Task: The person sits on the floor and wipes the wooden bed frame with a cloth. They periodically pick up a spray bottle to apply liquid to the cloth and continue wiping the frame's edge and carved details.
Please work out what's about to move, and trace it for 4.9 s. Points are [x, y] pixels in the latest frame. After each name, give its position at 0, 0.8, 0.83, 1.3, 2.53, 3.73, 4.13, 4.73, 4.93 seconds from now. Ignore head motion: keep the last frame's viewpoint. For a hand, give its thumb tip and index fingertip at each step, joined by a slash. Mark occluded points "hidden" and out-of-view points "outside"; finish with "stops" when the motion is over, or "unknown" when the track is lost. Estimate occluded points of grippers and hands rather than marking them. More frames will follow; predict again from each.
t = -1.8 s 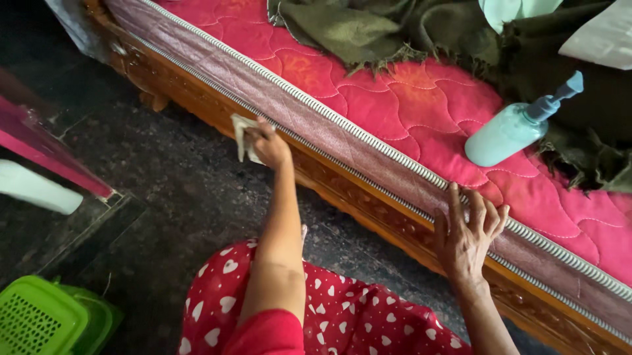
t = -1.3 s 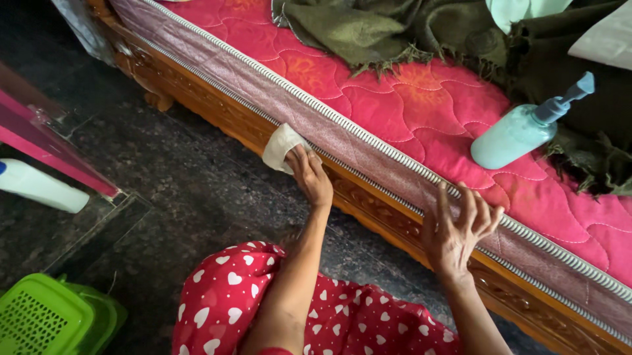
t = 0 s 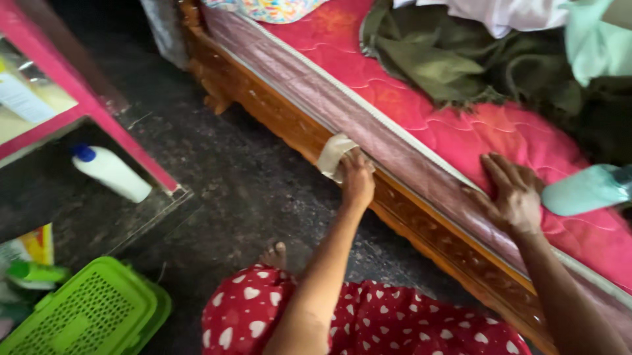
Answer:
off-white wiping cloth: [336, 157] [299, 139] [308, 147] [317, 150] [267, 104] hidden [225, 58] [259, 86] [238, 66]
left hand: [371, 162]/[354, 143] [328, 143]/[313, 134] [337, 151]/[322, 141] [341, 154]/[324, 147] [291, 101]/[273, 89] [254, 53]/[248, 48] [246, 63]/[241, 61] [277, 92]/[273, 85] [254, 72]/[251, 69]
right hand: [467, 190]/[484, 157] [464, 192]/[484, 161] [463, 192]/[484, 161] [466, 186]/[480, 161] [470, 190]/[478, 175] [363, 121]/[359, 90] [342, 110]/[338, 78] [340, 104]/[338, 70] [340, 103]/[337, 69]

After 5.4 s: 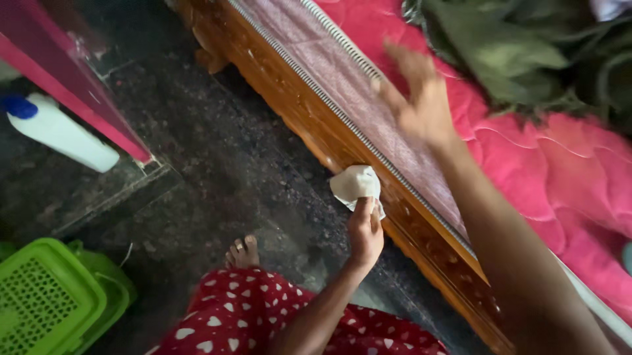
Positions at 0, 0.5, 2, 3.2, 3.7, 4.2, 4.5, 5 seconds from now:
off-white wiping cloth: [357, 187] [328, 168] [437, 273] [476, 274] [422, 228] [491, 315] [422, 231] [455, 292]
left hand: [372, 205]/[372, 192] [345, 175]/[334, 164] [442, 288]/[446, 277] [435, 245]/[423, 214] [418, 235]/[410, 209] [404, 247]/[402, 224] [421, 250]/[426, 238] [436, 247]/[441, 241]
right hand: [374, 95]/[389, 57] [434, 335]/[450, 284] outside/[456, 351] [470, 305]/[480, 284] [389, 242]/[389, 217] [472, 336]/[463, 305] [400, 251]/[400, 228] [444, 325]/[434, 295]

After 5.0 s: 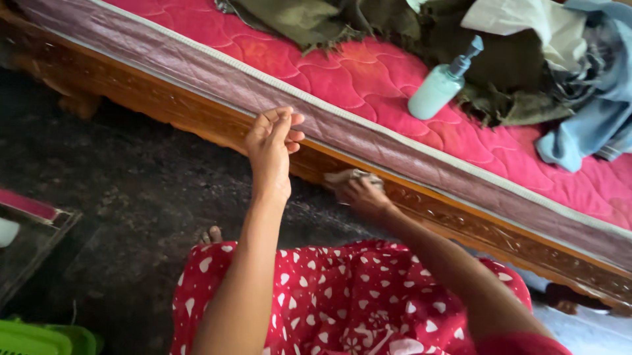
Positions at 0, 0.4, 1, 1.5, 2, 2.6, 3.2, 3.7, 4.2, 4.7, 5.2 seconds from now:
off-white wiping cloth: [354, 180] [480, 230] [424, 213] [355, 195] [348, 185] [371, 201] [320, 183] [329, 179] [351, 193] [323, 164] [305, 173]
left hand: [285, 115]/[289, 113] [295, 117]/[296, 114] [281, 118]/[282, 116] [298, 129]/[300, 127] [308, 134]/[312, 132] [307, 135]/[311, 134] [296, 139]/[298, 137] [296, 139]/[300, 137] [297, 139]/[300, 137] [304, 137]/[308, 135] [295, 134]/[297, 132]
right hand: [357, 206]/[342, 190] [455, 239]/[456, 220] [430, 218]/[437, 216] [369, 194]/[367, 192] [366, 182]/[365, 180] [380, 196]/[380, 196] [327, 181]/[326, 179] [341, 179]/[339, 175] [364, 190]/[363, 188] [330, 160]/[334, 159] [300, 185]/[298, 171]

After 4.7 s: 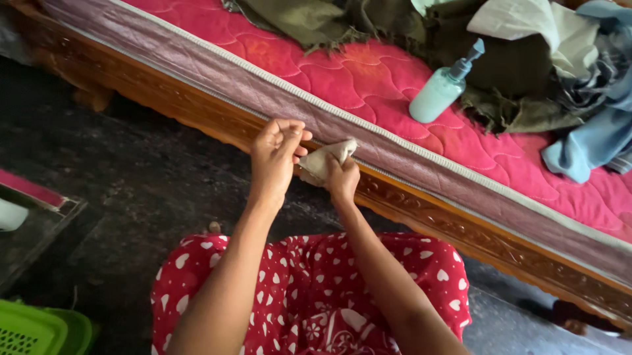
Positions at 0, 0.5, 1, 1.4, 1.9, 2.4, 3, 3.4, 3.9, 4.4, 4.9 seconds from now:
off-white wiping cloth: [324, 161] [307, 170] [331, 189] [334, 194] [336, 200] [428, 239] [415, 226] [415, 227] [470, 246] [454, 255] [393, 223]
left hand: [298, 127]/[303, 127] [289, 125]/[293, 123] [288, 121]/[294, 120] [288, 110]/[292, 109] [309, 118]/[312, 118] [309, 130]/[312, 129] [361, 136]/[363, 136] [385, 138]/[386, 139] [357, 131]/[359, 132] [349, 136]/[351, 136] [354, 138]/[354, 138]
right hand: [331, 157]/[335, 157] [302, 182]/[300, 168] [334, 187]/[342, 180] [262, 153]/[267, 146] [345, 218]/[343, 198] [434, 236]/[433, 236] [428, 226]/[426, 224] [426, 226]/[430, 226] [498, 248]/[489, 246] [451, 241]/[441, 240] [418, 228]/[416, 225]

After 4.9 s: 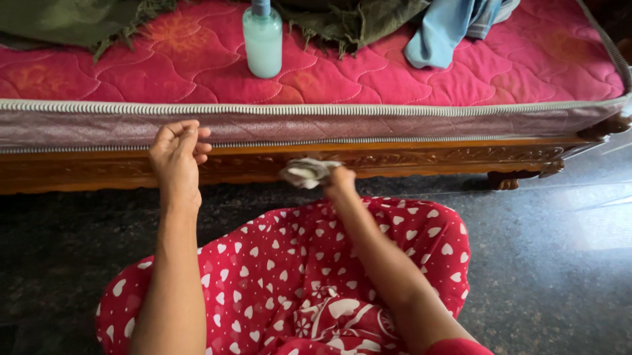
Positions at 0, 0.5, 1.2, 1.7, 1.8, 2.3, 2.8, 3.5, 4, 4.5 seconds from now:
off-white wiping cloth: [309, 173] [389, 178] [400, 166] [274, 173] [311, 168] [287, 175] [397, 164] [277, 194] [302, 215] [402, 159]
left hand: [192, 126]/[194, 125] [173, 136]/[175, 133] [173, 143]/[176, 141] [158, 151]/[163, 149] [157, 151]/[162, 150] [166, 152]/[171, 150] [180, 140]/[185, 140] [175, 151]/[181, 149] [227, 154]/[232, 154] [238, 146]/[243, 146]
right hand: [332, 165]/[330, 163] [392, 175]/[399, 167] [403, 159]/[408, 158] [291, 164]/[290, 158] [327, 161]/[326, 157] [300, 171]/[304, 161] [404, 156]/[407, 152] [293, 189]/[283, 174] [302, 200]/[300, 193] [415, 148]/[409, 144]

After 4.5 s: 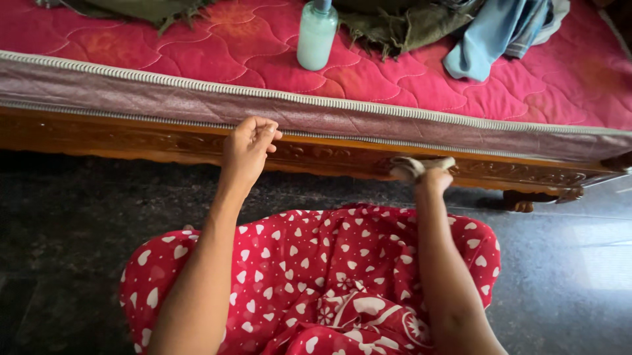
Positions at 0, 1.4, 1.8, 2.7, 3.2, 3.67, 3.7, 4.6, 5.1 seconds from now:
off-white wiping cloth: [419, 168] [414, 177] [428, 168] [513, 173] [425, 174] [439, 177] [443, 179] [481, 191] [453, 177]
left hand: [273, 125]/[276, 127] [257, 135]/[261, 136] [259, 137]/[261, 138] [333, 135]/[330, 130] [379, 168]/[378, 161] [382, 168]/[381, 163] [383, 168]/[381, 164] [373, 167]/[369, 171] [376, 165]/[373, 170]
right hand: [433, 159]/[428, 154] [434, 169]/[436, 168] [420, 170]/[433, 162] [515, 176]/[532, 158] [412, 180]/[431, 169] [449, 180]/[460, 173] [451, 182]/[461, 175] [476, 195]/[487, 185] [447, 183]/[464, 173]

